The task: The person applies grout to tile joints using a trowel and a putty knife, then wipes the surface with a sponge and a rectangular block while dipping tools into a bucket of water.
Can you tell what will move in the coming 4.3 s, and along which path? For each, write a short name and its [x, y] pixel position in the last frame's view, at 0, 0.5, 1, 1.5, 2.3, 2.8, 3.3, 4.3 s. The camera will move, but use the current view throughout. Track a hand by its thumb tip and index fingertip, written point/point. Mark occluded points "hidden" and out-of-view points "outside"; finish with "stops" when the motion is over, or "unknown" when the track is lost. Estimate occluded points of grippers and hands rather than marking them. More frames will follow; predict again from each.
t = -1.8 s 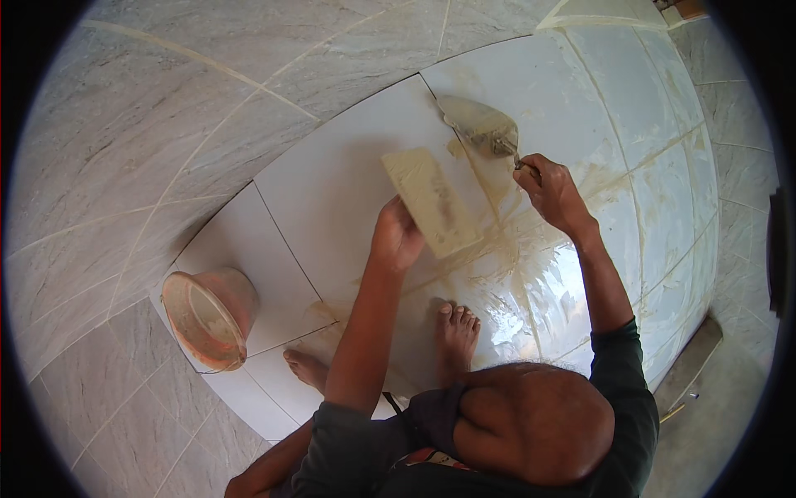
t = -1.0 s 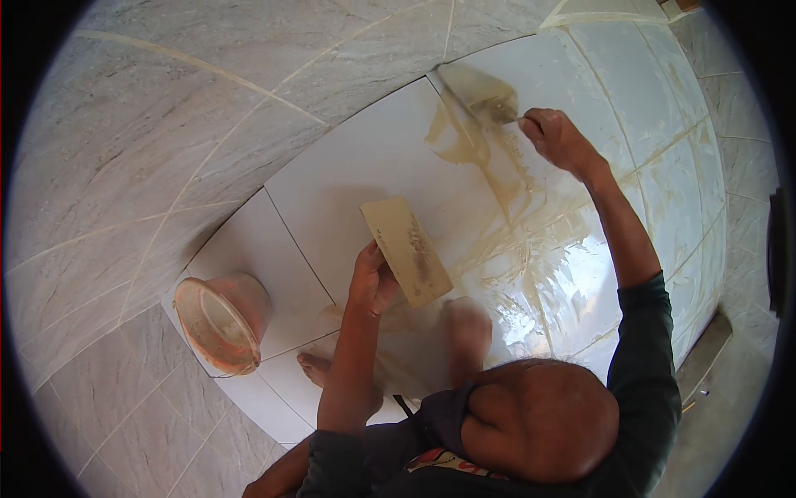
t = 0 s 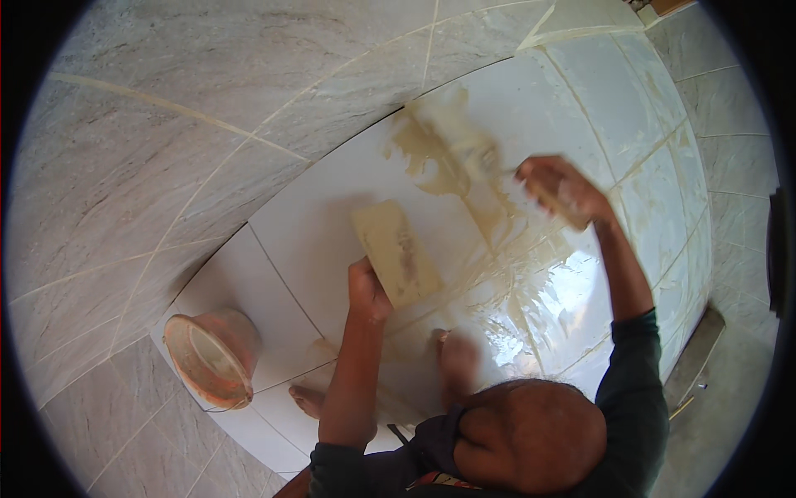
pointed trowel with wooden handle: [475, 152] [523, 162] [432, 107] [422, 105] [503, 113] [507, 95] [585, 178] [543, 244]
rectangular grout float: [396, 253] [417, 170] [404, 230] [387, 282] [355, 224] [402, 158] [396, 170] [439, 277]
left hand: [377, 252]/[392, 237] [396, 178]/[409, 158] [382, 228]/[399, 210] [360, 280]/[377, 264] [352, 207]/[354, 200] [399, 165]/[380, 131] [405, 162]/[379, 134] [444, 270]/[411, 262]
right hand: [539, 163]/[525, 174] [564, 211]/[571, 210] [480, 126]/[484, 117] [467, 118]/[468, 106] [544, 126]/[557, 142] [539, 102]/[549, 115] [606, 219]/[601, 228] [563, 291]/[563, 289]

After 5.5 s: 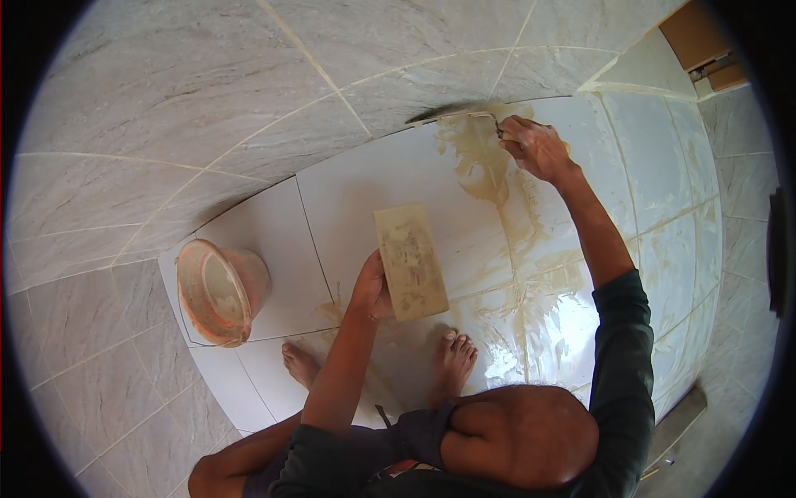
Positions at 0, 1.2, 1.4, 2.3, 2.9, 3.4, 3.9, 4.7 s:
pointed trowel with wooden handle: [468, 117] [443, 145] [487, 129] [593, 140] [561, 135] [592, 309] [595, 424] [610, 269]
rectangular grout float: [410, 263] [352, 287] [356, 293] [367, 286] [370, 280] [378, 249] [378, 260] [378, 260]
left hand: [387, 246]/[410, 240] [351, 293]/[328, 268] [355, 299]/[336, 271] [360, 296]/[344, 261] [369, 286]/[353, 254] [363, 250]/[354, 213] [369, 232]/[375, 189] [345, 289]/[347, 246]
right hand: [508, 143]/[507, 130] [479, 178]/[477, 169] [517, 144]/[526, 145] [599, 169]/[593, 168] [570, 155]/[565, 163] [568, 353]/[562, 358] [587, 433]/[577, 432] [617, 308]/[606, 311]

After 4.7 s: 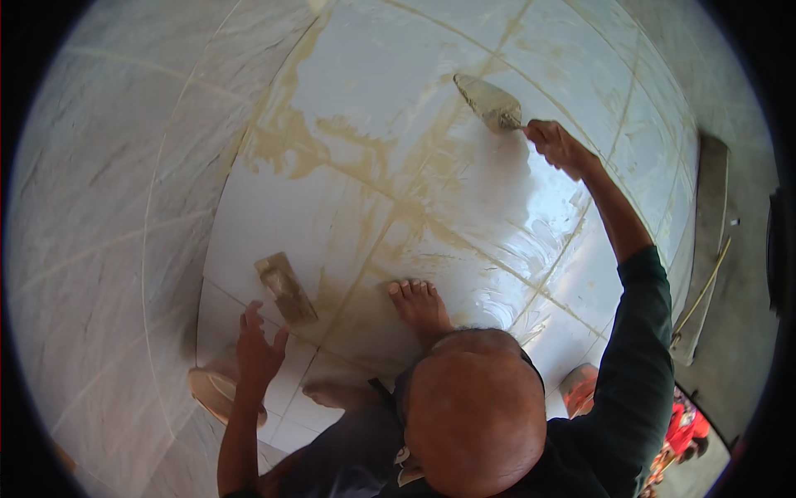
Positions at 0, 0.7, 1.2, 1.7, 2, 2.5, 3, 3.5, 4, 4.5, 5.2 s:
pointed trowel with wooden handle: [493, 107] [396, 197] [412, 171] [361, 107] [414, 131] [263, 174] [300, 178] [272, 139] [251, 144] [299, 76] [580, 191]
rectangular grout float: [286, 289] [267, 285] [290, 298] [301, 294] [303, 302] [277, 227] [239, 224] [285, 296] [299, 315] [314, 318] [268, 255]
left hand: [284, 331]/[256, 303] [276, 281]/[242, 273] [279, 292]/[265, 279] [293, 298]/[283, 272] [293, 304]/[286, 281] [282, 235]/[280, 215] [240, 229]/[236, 210] [273, 301]/[279, 282] [286, 321]/[289, 301] [294, 323]/[302, 303] [265, 248]/[239, 233]
right hand: [531, 135]/[529, 145] [442, 220]/[447, 215] [456, 193]/[465, 191] [406, 119]/[418, 115] [443, 153]/[452, 163] [322, 195]/[325, 185] [349, 161]/[329, 148] [306, 125]/[293, 116] [291, 123]/[287, 115] [326, 46]/[339, 42] [574, 243]/[582, 250]

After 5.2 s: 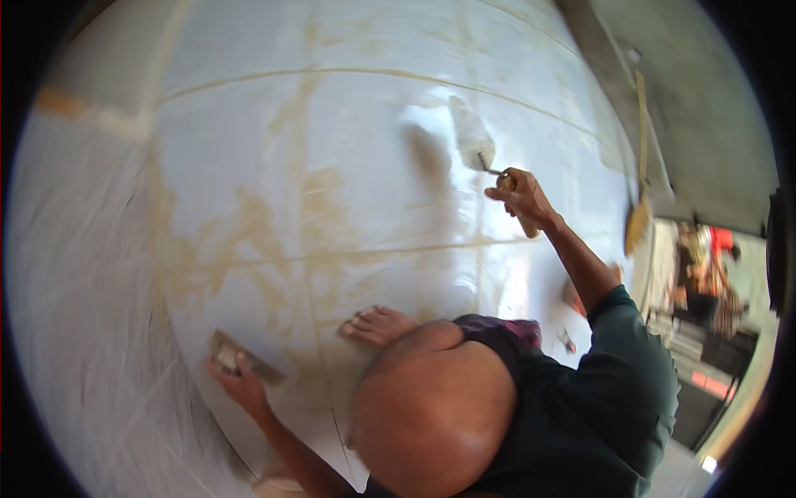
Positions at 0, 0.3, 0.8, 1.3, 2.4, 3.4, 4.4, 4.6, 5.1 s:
pointed trowel with wooden handle: [474, 141] [645, 247] [611, 242] [650, 222] [375, 77] [336, 127] [181, 287] [186, 258] [172, 241]
rectangular grout float: [243, 360] [246, 359] [250, 355] [248, 366] [248, 366] [239, 347] [278, 394] [288, 398] [304, 406]
orange bucket of grout: [585, 294] [585, 294] [591, 302] [577, 210] [382, 108] stops
left hand: [238, 355]/[211, 354] [238, 352]/[209, 347] [237, 345]/[201, 344] [226, 342]/[189, 344] [352, 286]/[307, 257] [264, 349]/[227, 334] [278, 405]/[256, 389] [288, 407]/[267, 391] [296, 420]/[286, 400]
right hand: [495, 192]/[507, 192] [620, 265]/[627, 275] [606, 268]/[606, 274] [647, 176]/[649, 185] [408, 93]/[410, 86] [406, 134]/[425, 147] [190, 266]/[190, 250] [188, 230]/[191, 218] [183, 207]/[181, 199]

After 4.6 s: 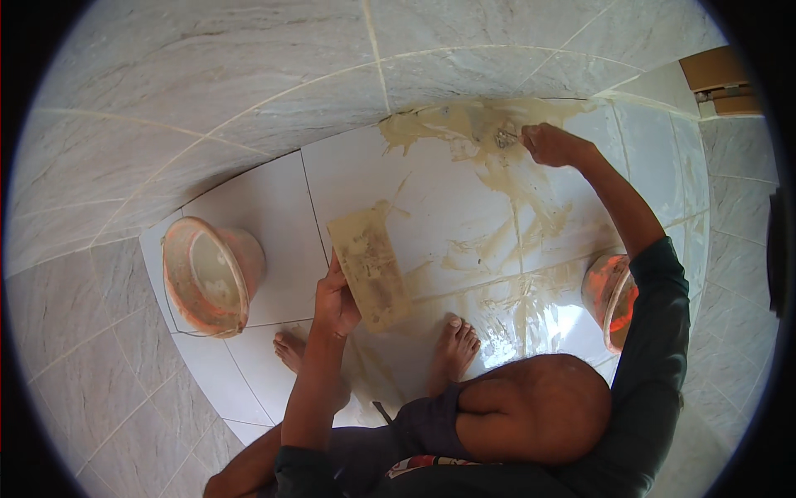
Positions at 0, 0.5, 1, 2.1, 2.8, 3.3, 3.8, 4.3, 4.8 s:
pointed trowel with wooden handle: [490, 132] [504, 116] [575, 137] [515, 142] [590, 137] [546, 140] [566, 115] [556, 101] [546, 101]
rectangular grout float: [369, 269] [360, 288] [360, 296] [367, 293] [366, 294] [354, 302] [340, 303] [339, 307] [348, 307]
left hand: [356, 269]/[356, 234] [336, 280]/[350, 260] [340, 288]/[358, 277] [348, 285]/[365, 263] [351, 286]/[364, 262] [338, 291]/[353, 270] [322, 290]/[339, 275] [317, 299]/[337, 288] [327, 301]/[352, 292]
right hand: [527, 142]/[532, 143] [544, 137]/[545, 131] [606, 159]/[609, 170] [533, 172]/[534, 184] [601, 156]/[593, 166] [549, 164]/[539, 177] [560, 130]/[548, 128] [544, 115]/[529, 111] [536, 113]/[520, 110]

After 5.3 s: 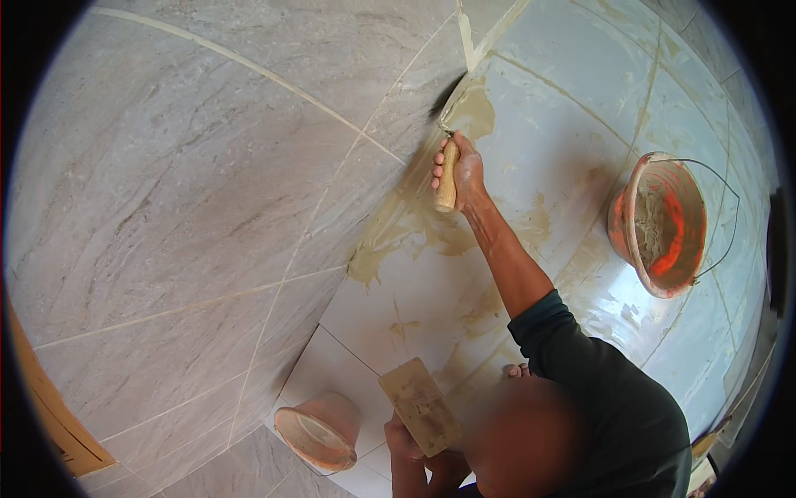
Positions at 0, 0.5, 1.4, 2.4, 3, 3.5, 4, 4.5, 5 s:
pointed trowel with wooden handle: [453, 110] [461, 108] [423, 141] [556, 130] [525, 150] [488, 112] [420, 225] [473, 135] [440, 162]
rectangular grout float: [420, 406] [425, 402] [432, 405] [459, 111] [414, 170] [360, 290] [364, 329] [373, 353] [395, 345]
left hand: [403, 411]/[419, 393] [408, 407]/[425, 389] [415, 407]/[428, 384] [485, 105]/[487, 86] [439, 159]/[436, 134] [361, 301]/[349, 274] [365, 339]/[342, 321] [372, 365]/[349, 349] [393, 359]/[370, 342]
right hand: [458, 131]/[445, 144] [464, 126]/[451, 140] [428, 165]/[413, 180] [585, 182]/[567, 184] [563, 187]/[546, 193] [505, 123]/[509, 138] [463, 246]/[473, 242] [508, 121]/[520, 125] [492, 150]/[485, 142]

